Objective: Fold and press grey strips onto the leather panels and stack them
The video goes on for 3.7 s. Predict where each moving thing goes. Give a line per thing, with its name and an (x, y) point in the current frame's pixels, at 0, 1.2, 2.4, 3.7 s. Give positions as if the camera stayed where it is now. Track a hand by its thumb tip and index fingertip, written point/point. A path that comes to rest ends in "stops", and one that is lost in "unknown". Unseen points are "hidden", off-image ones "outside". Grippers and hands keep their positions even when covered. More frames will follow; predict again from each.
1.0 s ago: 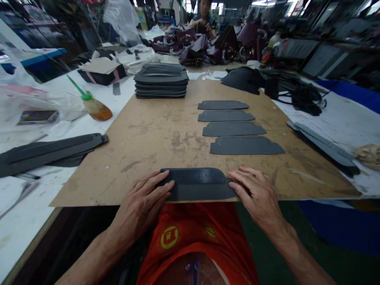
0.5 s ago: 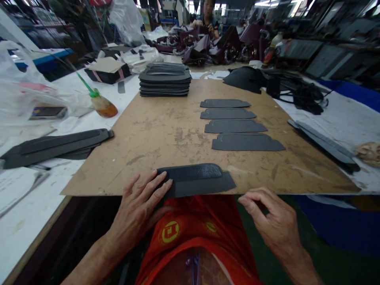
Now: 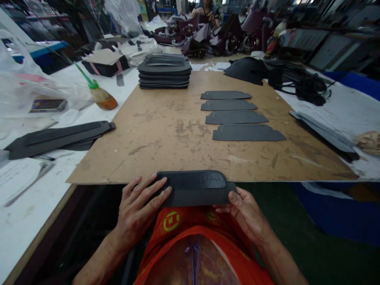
grey leather panel with attached strip: (195, 188) (186, 195) (187, 159) (128, 175)
left hand: (159, 199)/(170, 192) (151, 187)/(145, 173) (157, 157)/(156, 158) (125, 160)/(140, 161)
right hand: (227, 191)/(217, 189) (229, 185)/(228, 193) (236, 155)/(226, 152) unknown

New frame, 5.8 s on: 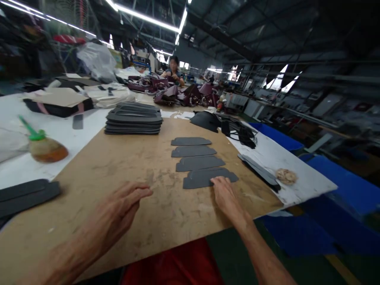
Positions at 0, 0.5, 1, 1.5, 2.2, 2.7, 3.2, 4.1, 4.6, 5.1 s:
grey notched leather panel: (208, 178) (185, 201) (180, 205) (180, 205) (191, 211) (187, 209) (179, 211) (180, 209) (182, 206) (182, 206)
dark grey glossy strip: (259, 169) (259, 169) (262, 170) (260, 161) (208, 221) (198, 201) (189, 204) (184, 204) stops
left hand: (141, 199)/(155, 196) (190, 220)/(195, 208) (179, 221)/(187, 215) (179, 224)/(189, 215) (182, 216)/(178, 220) (167, 235)/(174, 223) (163, 235)/(170, 219) (168, 233)/(170, 212) (166, 229)/(170, 210) (166, 233)/(171, 210)
right hand: (219, 185)/(210, 181) (259, 166)/(257, 163) (262, 169)/(264, 168) (265, 162)/(261, 160) (227, 227)/(221, 228) (217, 194)/(216, 193) (203, 195)/(204, 196) (202, 196)/(203, 196) (207, 193)/(207, 190) (209, 195)/(207, 191)

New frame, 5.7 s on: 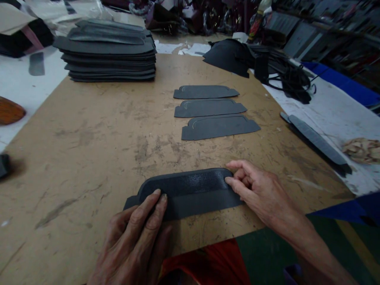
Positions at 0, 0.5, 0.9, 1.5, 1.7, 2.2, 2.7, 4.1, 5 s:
grey notched leather panel: (187, 196) (190, 196) (185, 200) (192, 200) (194, 197) (190, 198) (187, 197) (195, 217) (177, 206)
dark grey glossy strip: (187, 184) (189, 184) (185, 189) (192, 188) (193, 185) (189, 186) (186, 187) (195, 205) (177, 192)
left hand: (166, 237)/(173, 205) (165, 233)/(174, 203) (164, 230)/(171, 204) (196, 262)/(189, 213) (222, 280)/(190, 193) (171, 252)/(155, 192) (166, 229)/(157, 190) (124, 242)/(131, 225) (151, 227)/(172, 210)
right hand: (230, 178)/(226, 170) (238, 170)/(235, 157) (224, 219)/(218, 185) (207, 234)/(207, 190) (210, 232)/(208, 190) (207, 236)/(208, 188) (210, 230)/(208, 187) (238, 197)/(235, 193) (207, 210)/(201, 199)

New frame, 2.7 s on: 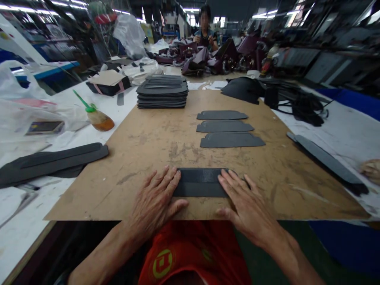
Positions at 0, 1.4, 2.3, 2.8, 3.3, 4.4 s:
grey notched leather panel: (201, 183) (205, 192) (193, 186) (193, 186) (194, 187) (188, 186)
dark grey glossy strip: (201, 176) (206, 182) (194, 177) (195, 177) (196, 178) (189, 176)
left hand: (185, 199)/(181, 175) (169, 185)/(169, 184) (177, 195)/(190, 189) (173, 198)/(189, 185) (175, 204)/(190, 186) (163, 178)/(165, 166)
right hand: (215, 209)/(216, 179) (236, 184)/(237, 186) (214, 192)/(210, 185) (216, 191)/(211, 186) (217, 194)/(212, 186) (217, 188)/(214, 182)

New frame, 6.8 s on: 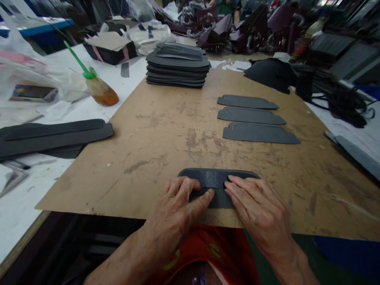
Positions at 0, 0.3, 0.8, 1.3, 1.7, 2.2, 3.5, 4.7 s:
grey notched leather panel: (218, 189) (217, 188) (218, 188) (218, 188) (218, 187) (223, 189) (238, 198) (223, 193)
dark grey glossy strip: (218, 179) (217, 179) (218, 178) (218, 178) (218, 178) (223, 179) (241, 185) (224, 181)
left hand: (191, 205)/(215, 195) (194, 209)/(215, 194) (197, 218)/(214, 193) (200, 223)/(214, 193) (201, 211)/(214, 194) (194, 203)/(208, 200) (210, 202)/(209, 184) (199, 177)/(192, 186)
right hand: (232, 193)/(226, 184) (232, 192)/(224, 181) (232, 191)/(224, 182) (232, 190)/(224, 181) (231, 189)/(224, 181) (250, 179)/(247, 168) (275, 187)/(267, 176) (241, 177)/(236, 162)

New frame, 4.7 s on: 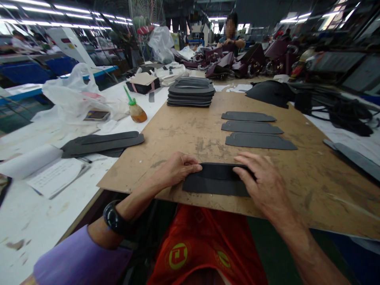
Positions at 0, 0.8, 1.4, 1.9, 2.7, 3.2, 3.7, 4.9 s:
grey notched leather panel: (223, 180) (228, 178) (230, 180) (222, 180) (221, 182) (221, 179) (227, 181) (205, 213)
dark grey glossy strip: (223, 172) (228, 170) (230, 171) (223, 171) (221, 173) (221, 170) (227, 172) (204, 203)
left hand: (204, 168)/(199, 176) (197, 168)/(202, 168) (200, 167)/(201, 170) (198, 169)/(195, 169) (195, 168)/(202, 161) (226, 206)/(231, 175) (210, 215)/(213, 171) (190, 220)/(184, 212)
right hand: (236, 168)/(233, 158) (208, 175)/(204, 168) (208, 176)/(204, 168) (238, 169)/(236, 164) (243, 173)/(241, 168) (236, 188)/(235, 171) (247, 197)/(251, 172) (248, 209)/(240, 201)

